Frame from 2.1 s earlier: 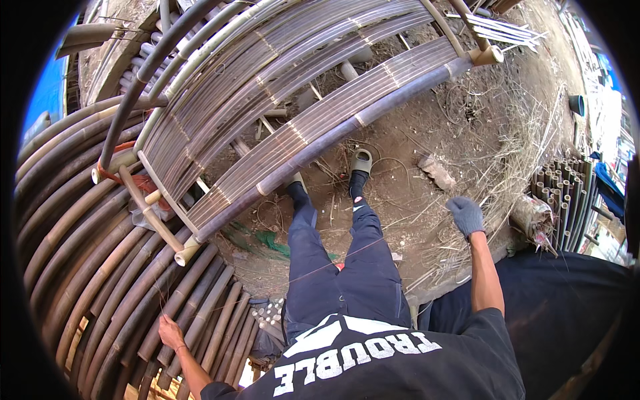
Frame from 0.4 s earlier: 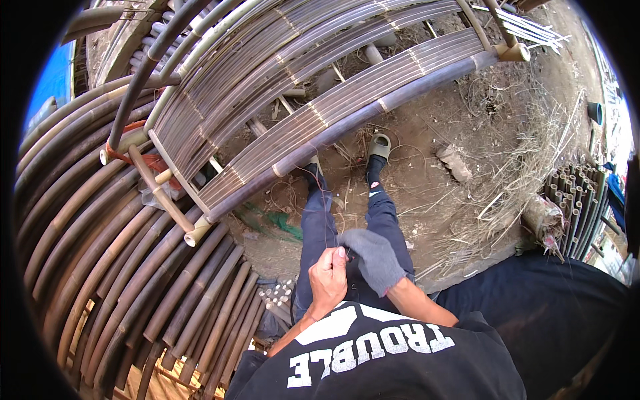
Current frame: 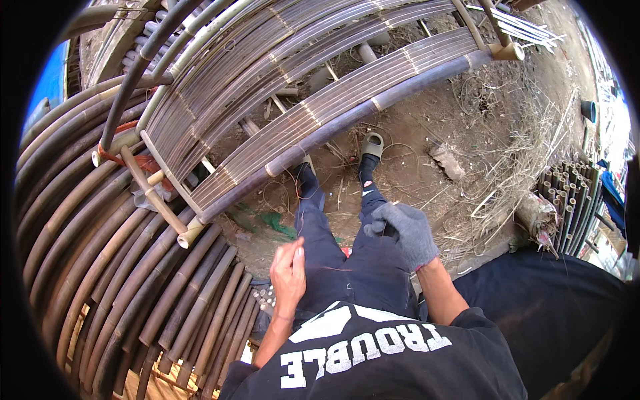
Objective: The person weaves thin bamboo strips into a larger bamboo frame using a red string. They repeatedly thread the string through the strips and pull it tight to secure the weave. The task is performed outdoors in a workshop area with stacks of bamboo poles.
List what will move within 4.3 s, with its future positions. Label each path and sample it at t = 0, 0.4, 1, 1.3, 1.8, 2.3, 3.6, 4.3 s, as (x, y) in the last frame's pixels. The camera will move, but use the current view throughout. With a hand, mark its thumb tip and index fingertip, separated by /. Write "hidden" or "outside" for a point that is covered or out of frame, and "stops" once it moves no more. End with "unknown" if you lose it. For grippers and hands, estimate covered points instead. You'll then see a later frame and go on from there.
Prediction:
thin red string: (335, 267) (343, 220) (347, 223) (346, 218) (304, 221) (304, 144) (301, 132) (303, 133)
left hand: (301, 249)/(302, 244) (337, 216)/(341, 208) (352, 231)/(346, 219) (345, 228)/(353, 233) (249, 298)/(252, 298) (286, 152)/(291, 149) (299, 138)/(306, 138) (301, 138)/(308, 139)
right hand: (387, 211)/(378, 217) (361, 241)/(351, 234) (355, 231)/(346, 217) (347, 224)/(339, 215) (337, 157)/(339, 152) (310, 139)/(319, 140) (310, 135)/(319, 137) (312, 134)/(321, 136)

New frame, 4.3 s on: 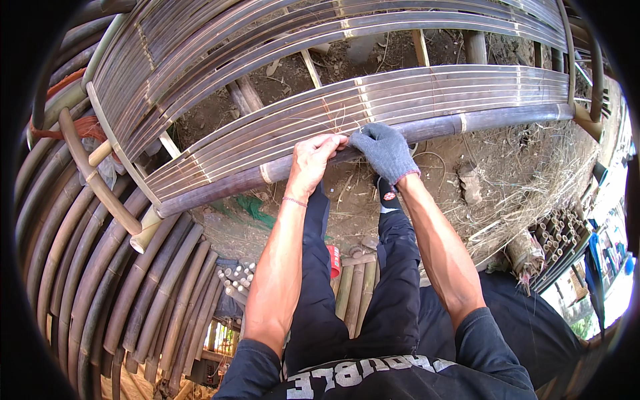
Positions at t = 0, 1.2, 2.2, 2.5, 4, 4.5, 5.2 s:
thin red string: (338, 126) (372, 226) (375, 274) (363, 256) (374, 272) (388, 270) (387, 257)
left hand: (335, 138)/(344, 139) (364, 262)/(357, 256) (374, 298)/(375, 286) (348, 268)/(347, 253) (378, 301)/(378, 285) (372, 289)/(372, 282) (381, 304)/(376, 296)
right hand: (355, 135)/(363, 138) (391, 277)/(387, 231) (383, 291)/(377, 261) (370, 281)/(369, 257) (399, 300)/(397, 282) (390, 295)/(402, 291) (436, 230)/(442, 226)

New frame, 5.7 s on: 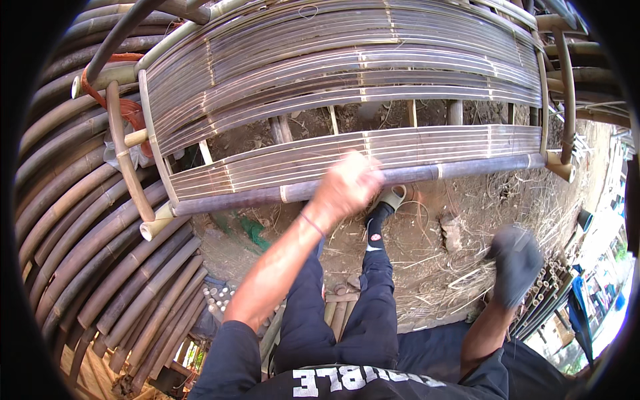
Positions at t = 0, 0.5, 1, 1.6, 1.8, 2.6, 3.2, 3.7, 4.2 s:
thin red string: (410, 205) (346, 140) (367, 200) (384, 218) (409, 164) (387, 114) hidden hidden hidden
left hand: (370, 182)/(371, 165) (335, 129)/(334, 128) (333, 134)/(336, 137) (333, 140)/(329, 139) (332, 145)/(328, 134) (338, 152)/(335, 136) (339, 150)/(334, 132) (188, 228)/(187, 229) (181, 210)/(183, 211)
right hand: (493, 233)/(488, 236) (346, 126)/(350, 128) (386, 261)/(394, 262) (440, 282)/(451, 271) (369, 172)/(382, 157) (369, 148)/(372, 158) (365, 176)/(366, 185) (445, 246)/(444, 250) (361, 275)/(367, 272)

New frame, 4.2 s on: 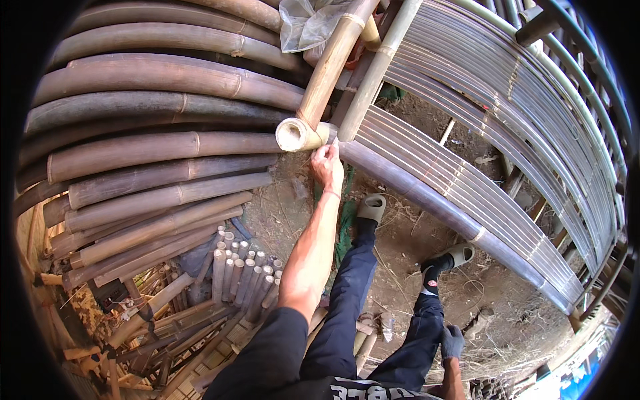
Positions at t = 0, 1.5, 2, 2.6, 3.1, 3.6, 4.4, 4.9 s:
thin red string: (328, 148) (435, 333) (401, 353) (413, 316) (413, 297) (441, 270) (430, 338) (409, 344)
left hand: (334, 147)/(330, 149) (419, 329)/(416, 336) (391, 358)/(389, 348) (416, 235)/(422, 239) (396, 165)/(404, 166) (453, 245)/(454, 244) (405, 358)/(405, 357) (379, 358)/(380, 358)
right hand: (444, 328)/(446, 327) (405, 361)/(395, 355) (422, 343)/(416, 335) (410, 377)/(401, 378) (416, 387)/(408, 389) (467, 366)/(468, 363) (455, 335)/(447, 327) (447, 339)/(442, 331)

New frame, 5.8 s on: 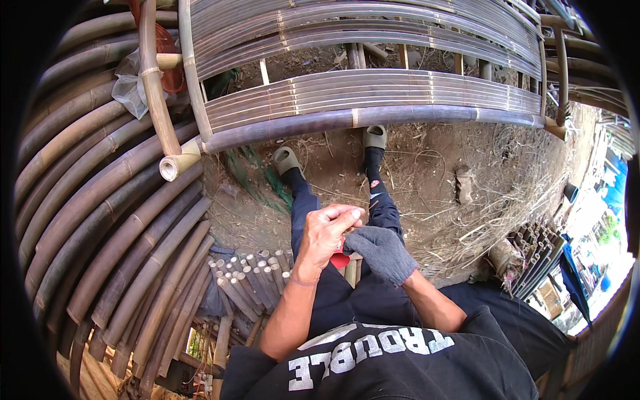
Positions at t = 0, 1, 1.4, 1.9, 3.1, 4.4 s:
thin red string: (352, 220) (280, 111) (273, 139) (270, 139) (301, 174) (254, 221)
left hand: (356, 210)/(360, 209) (262, 217)/(268, 217) (264, 139)/(271, 139) (255, 136)/(264, 135) (271, 168)/(276, 168) (264, 264)/(266, 256)
right hand: (353, 239)/(350, 245) (277, 118)/(286, 120) (270, 121)/(277, 131) (309, 141)/(294, 146) (340, 229)/(328, 228) (276, 262)/(279, 249)

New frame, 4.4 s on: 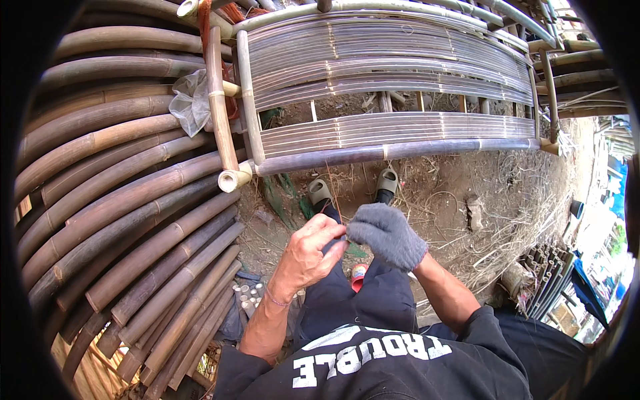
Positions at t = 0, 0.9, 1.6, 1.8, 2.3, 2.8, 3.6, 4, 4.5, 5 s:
thin red string: (336, 205) (336, 213) (338, 215) (340, 209) (340, 203) (338, 212) (389, 180) (347, 151) (321, 134) (312, 129)
left hand: (342, 236)/(342, 231) (336, 227)/(334, 226) (334, 233)/(334, 230) (346, 234)/(348, 229) (333, 218)/(331, 214) (340, 233)/(340, 231) (404, 246)/(393, 222) (294, 117)/(291, 119) (312, 128)/(309, 124) (300, 127)/(303, 130)
right hand: (351, 234)/(350, 229) (355, 223)/(351, 207) (362, 237)/(362, 233) (356, 238)/(356, 229) (344, 229)/(347, 218) (362, 237)/(358, 217) (426, 231)/(421, 230) (509, 117)/(506, 110) (326, 129)/(326, 131) (387, 126)/(390, 117)

